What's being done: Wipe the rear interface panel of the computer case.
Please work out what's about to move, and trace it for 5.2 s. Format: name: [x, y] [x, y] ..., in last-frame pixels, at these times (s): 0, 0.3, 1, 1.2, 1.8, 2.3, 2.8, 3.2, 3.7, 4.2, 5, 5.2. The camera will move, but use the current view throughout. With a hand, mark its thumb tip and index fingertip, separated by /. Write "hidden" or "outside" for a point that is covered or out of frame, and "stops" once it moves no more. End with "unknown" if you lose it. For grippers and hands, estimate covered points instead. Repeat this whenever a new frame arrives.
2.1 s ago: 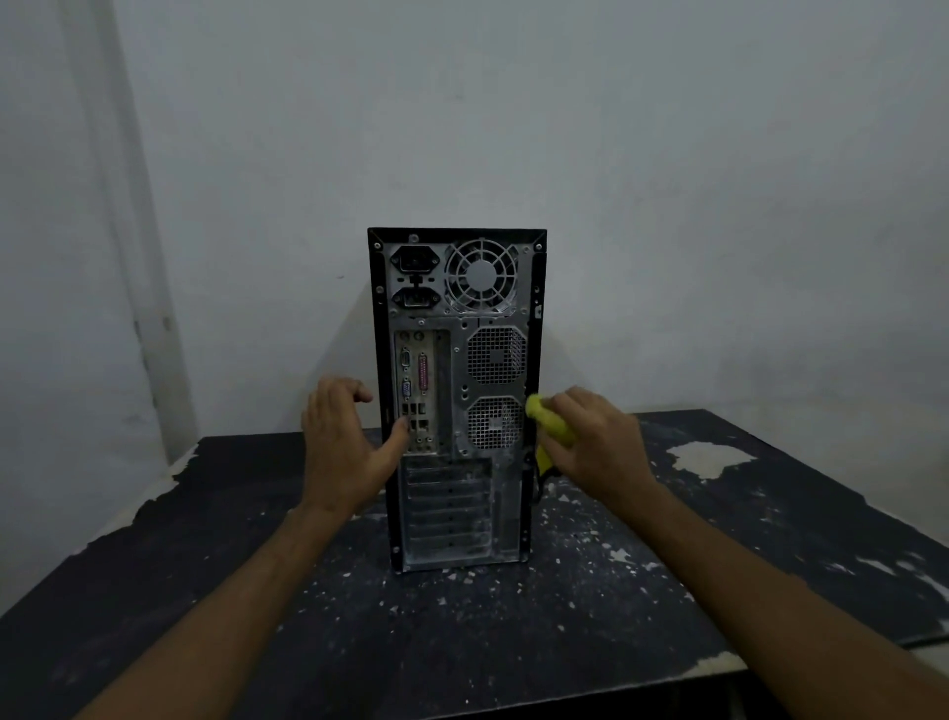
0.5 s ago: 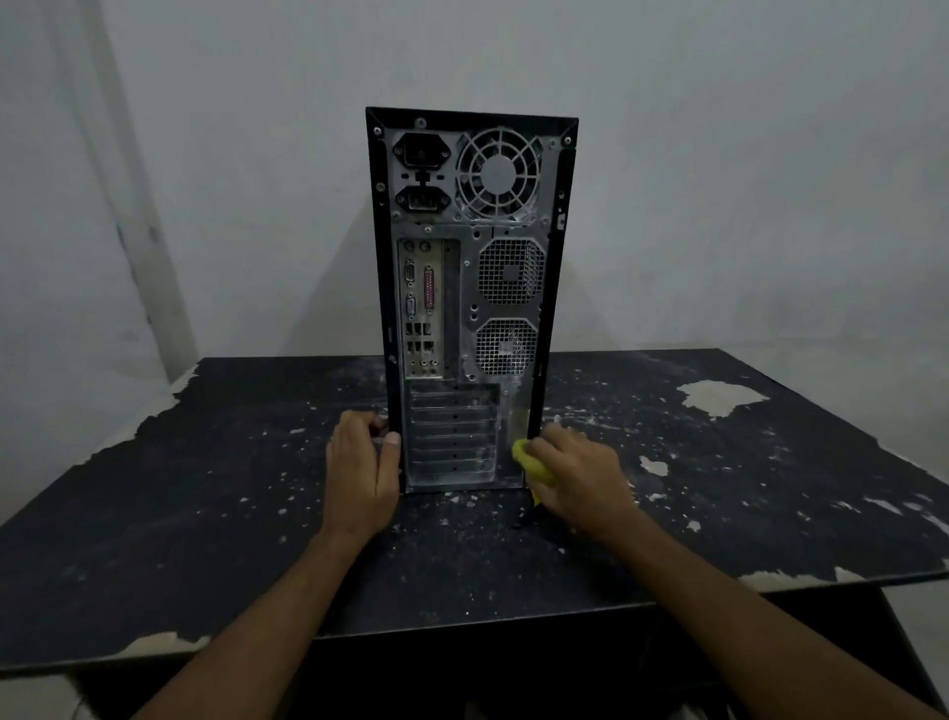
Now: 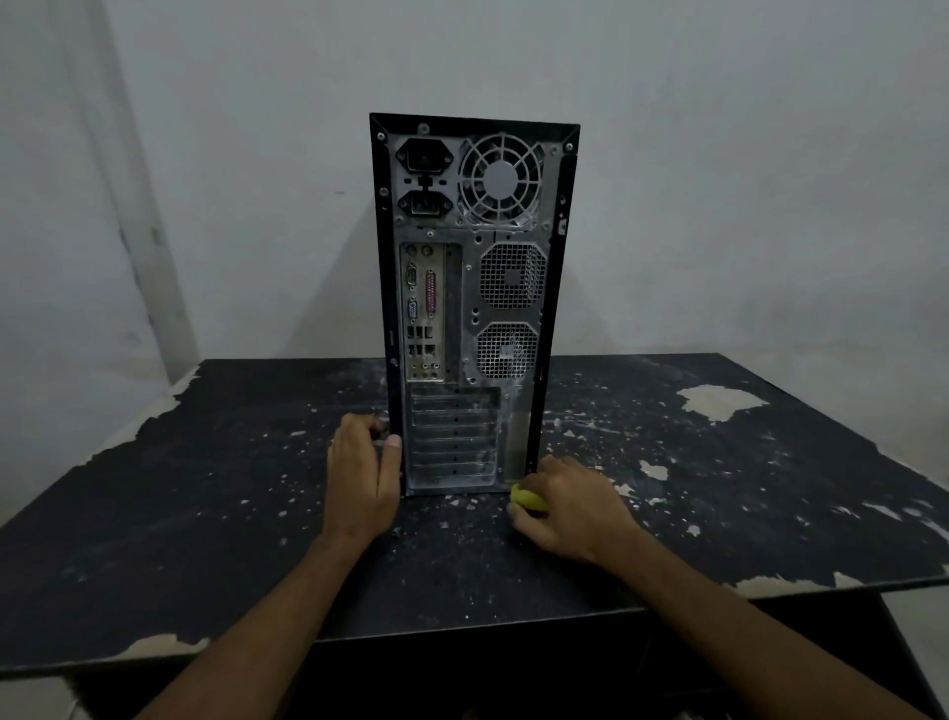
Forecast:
yellow cleaning cloth: [528, 500] [503, 497] [496, 495] [486, 495] [437, 499] [387, 486] [390, 406] [380, 388] [365, 312] [400, 294] [389, 238] [410, 320]
left hand: [392, 436]/[385, 432] [392, 436]/[387, 435] [395, 436]/[384, 431] [380, 437]/[380, 439] [366, 445]/[376, 451] [354, 445]/[363, 458] [381, 404]/[391, 421] [366, 387]/[375, 409] [371, 314]/[363, 297] [413, 306]/[393, 275] [396, 243]/[377, 230] [425, 332]/[407, 301]
right hand: [515, 500]/[527, 493] [502, 499]/[516, 498] [499, 510]/[506, 496] [490, 511]/[495, 491] [445, 512]/[448, 496] [389, 494]/[400, 483] [398, 424]/[399, 394] [394, 410]/[393, 385] [439, 307]/[427, 266] [553, 138]/[551, 122] [550, 143]/[550, 127] [548, 144]/[548, 128]

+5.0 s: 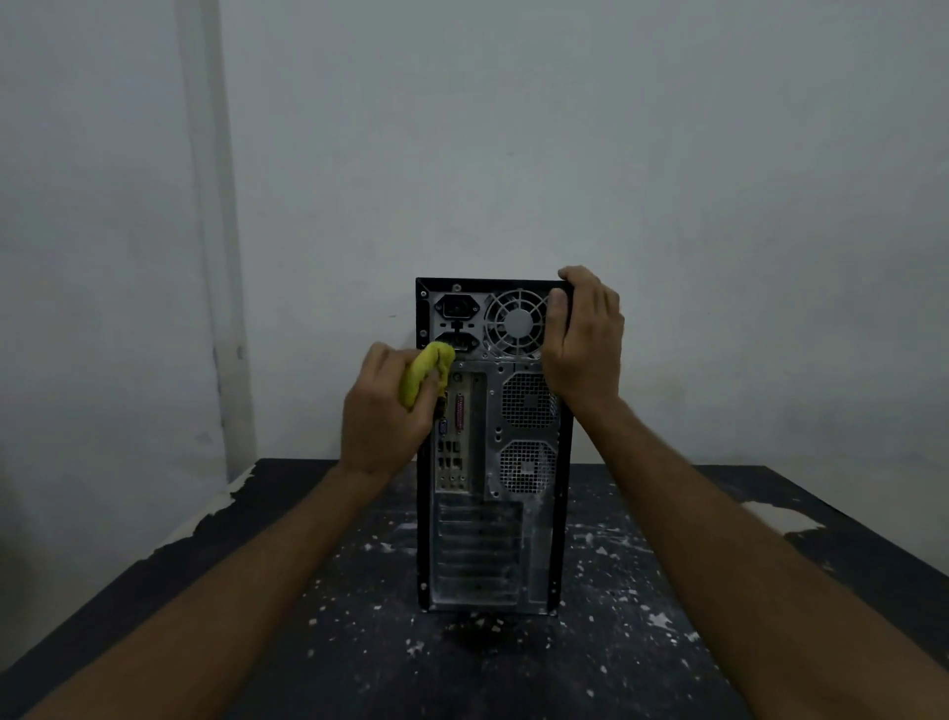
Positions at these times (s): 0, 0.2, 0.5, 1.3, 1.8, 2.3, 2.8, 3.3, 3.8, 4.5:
yellow cleaning cloth: [427, 368] [442, 437] [471, 395] [471, 437] [472, 472] [471, 490] [493, 486] [505, 453] [500, 374] [505, 486]
left hand: [433, 373]/[418, 362] [454, 448]/[440, 419] [475, 406]/[473, 375] [471, 449]/[467, 426] [466, 499]/[468, 467] [459, 514]/[466, 485] [482, 511]/[493, 482] [495, 472]/[505, 440] [502, 386]/[498, 359] [496, 512]/[504, 478]
right hand: [561, 295]/[561, 280] [559, 296]/[559, 281] [554, 297]/[559, 282] [559, 297]/[560, 282] [561, 295]/[560, 280] [563, 295]/[562, 278] [560, 297]/[561, 282] [561, 296]/[560, 283] [562, 297]/[561, 282] [570, 320]/[587, 292]

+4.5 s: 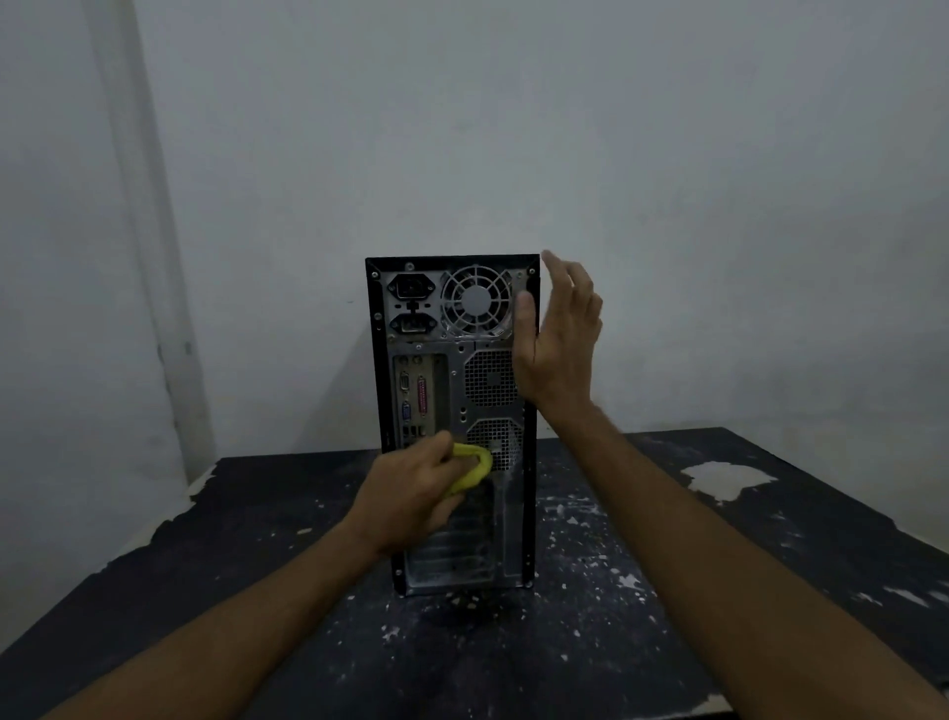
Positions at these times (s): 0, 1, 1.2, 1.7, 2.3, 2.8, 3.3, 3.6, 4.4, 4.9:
yellow cleaning cloth: [472, 466] [519, 515] [523, 469] [506, 519] [502, 439] [486, 507] [490, 507] [486, 582] [429, 504] [422, 525]
left hand: [464, 493]/[471, 458] [389, 508]/[381, 503] [393, 521]/[388, 519] [391, 521]/[387, 520] [390, 521]/[385, 526] [389, 517]/[385, 526] [389, 516]/[385, 530] stops
right hand: [527, 295]/[543, 265] [517, 535]/[510, 504] [519, 486]/[518, 458] [504, 543]/[497, 520] [504, 462]/[496, 435] [486, 533]/[478, 498] [489, 516]/[486, 490] [492, 573]/[491, 565] [430, 510]/[430, 485] [418, 527]/[413, 503]

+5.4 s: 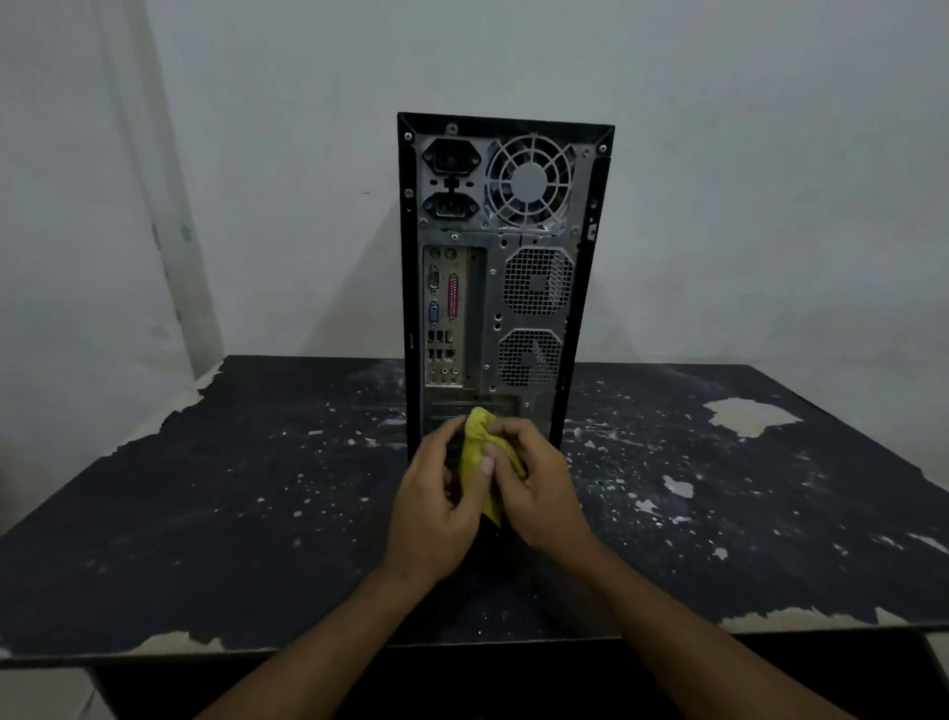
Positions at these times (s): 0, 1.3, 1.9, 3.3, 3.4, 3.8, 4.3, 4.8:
yellow cleaning cloth: [480, 453] [496, 432] [496, 445] [500, 478] [507, 479] [507, 480] [491, 483] [510, 483]
left hand: [487, 458]/[470, 418] [474, 459]/[500, 417] [479, 460]/[498, 431] [477, 488]/[499, 476] [483, 491]/[507, 469] [484, 498]/[506, 471] [452, 495]/[483, 479] [480, 494]/[504, 478]
right hand: [494, 444]/[488, 429] [570, 446]/[566, 470] [571, 443]/[567, 472] [572, 441]/[569, 472] [577, 440]/[574, 472] [583, 440]/[580, 475] stops

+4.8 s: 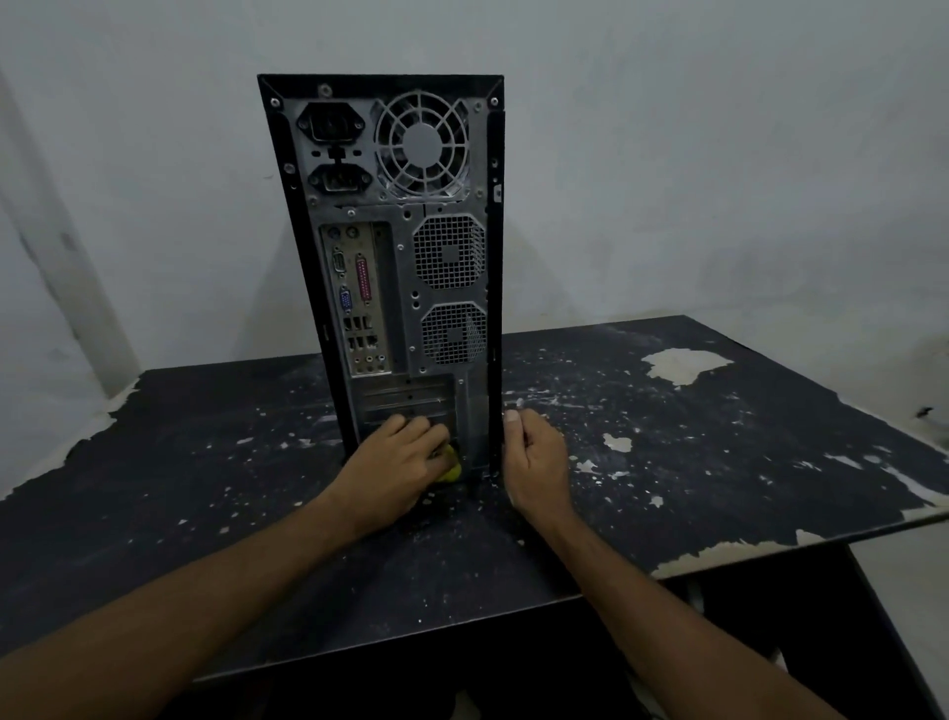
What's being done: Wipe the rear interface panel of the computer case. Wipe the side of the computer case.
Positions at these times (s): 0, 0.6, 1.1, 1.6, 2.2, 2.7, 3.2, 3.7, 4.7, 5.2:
yellow cleaning cloth: [448, 465] [380, 476] [418, 438] [372, 453] [433, 386] [483, 377] [545, 358] [626, 331] [623, 306] [587, 311]
black computer tower case: [403, 279] [403, 279] [403, 279] [403, 279] [403, 279] [427, 298] [480, 275] [494, 267] [484, 250] [445, 259]
left hand: [419, 480]/[441, 460] [351, 497]/[368, 468] [406, 461]/[415, 427] [379, 444]/[365, 427] [310, 397]/[284, 356] [351, 405]/[351, 363] [503, 397]/[517, 347] [453, 332]/[464, 308] [367, 314]/[373, 287] [320, 320]/[317, 297]
right hand: [515, 411]/[516, 445] [452, 444]/[479, 446] [468, 433]/[491, 444] [445, 432]/[466, 459] [435, 371]/[437, 362] [484, 361]/[488, 357] [521, 343]/[525, 358] [613, 317]/[611, 338] [620, 281]/[618, 308] [583, 291]/[587, 317]

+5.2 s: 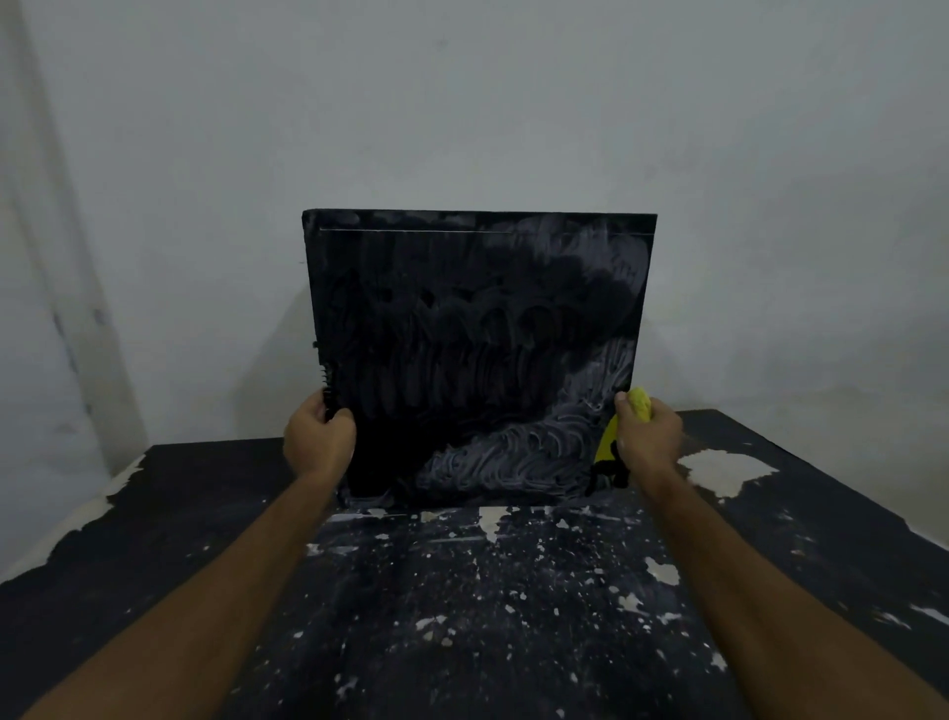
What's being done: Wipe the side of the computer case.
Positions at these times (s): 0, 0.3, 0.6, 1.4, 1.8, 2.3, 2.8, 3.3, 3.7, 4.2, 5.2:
yellow cleaning cloth: [627, 419] [601, 435] [581, 427] [434, 421] [430, 419] [453, 429] [452, 413] [474, 388] [560, 333] [634, 245] [633, 236]
black computer tower case: [479, 359] [440, 375] [434, 384] stops
left hand: [342, 414]/[341, 388] [286, 444]/[291, 424] [268, 431]/[251, 404] [425, 403]/[455, 393] [425, 384]/[435, 390] [434, 423]/[442, 419] [443, 393]/[454, 379] [430, 385]/[395, 372] [369, 244]/[335, 199] [335, 232]/[294, 197] [310, 235]/[288, 209]
right hand: [621, 396]/[628, 425] [592, 411]/[600, 444] [573, 399]/[586, 411] [457, 393]/[451, 382] [438, 411]/[443, 416] [468, 367]/[465, 374] [446, 416]/[446, 383] [492, 365]/[490, 365] [579, 316]/[597, 325] [611, 248]/[641, 240] [617, 273]/[619, 236]

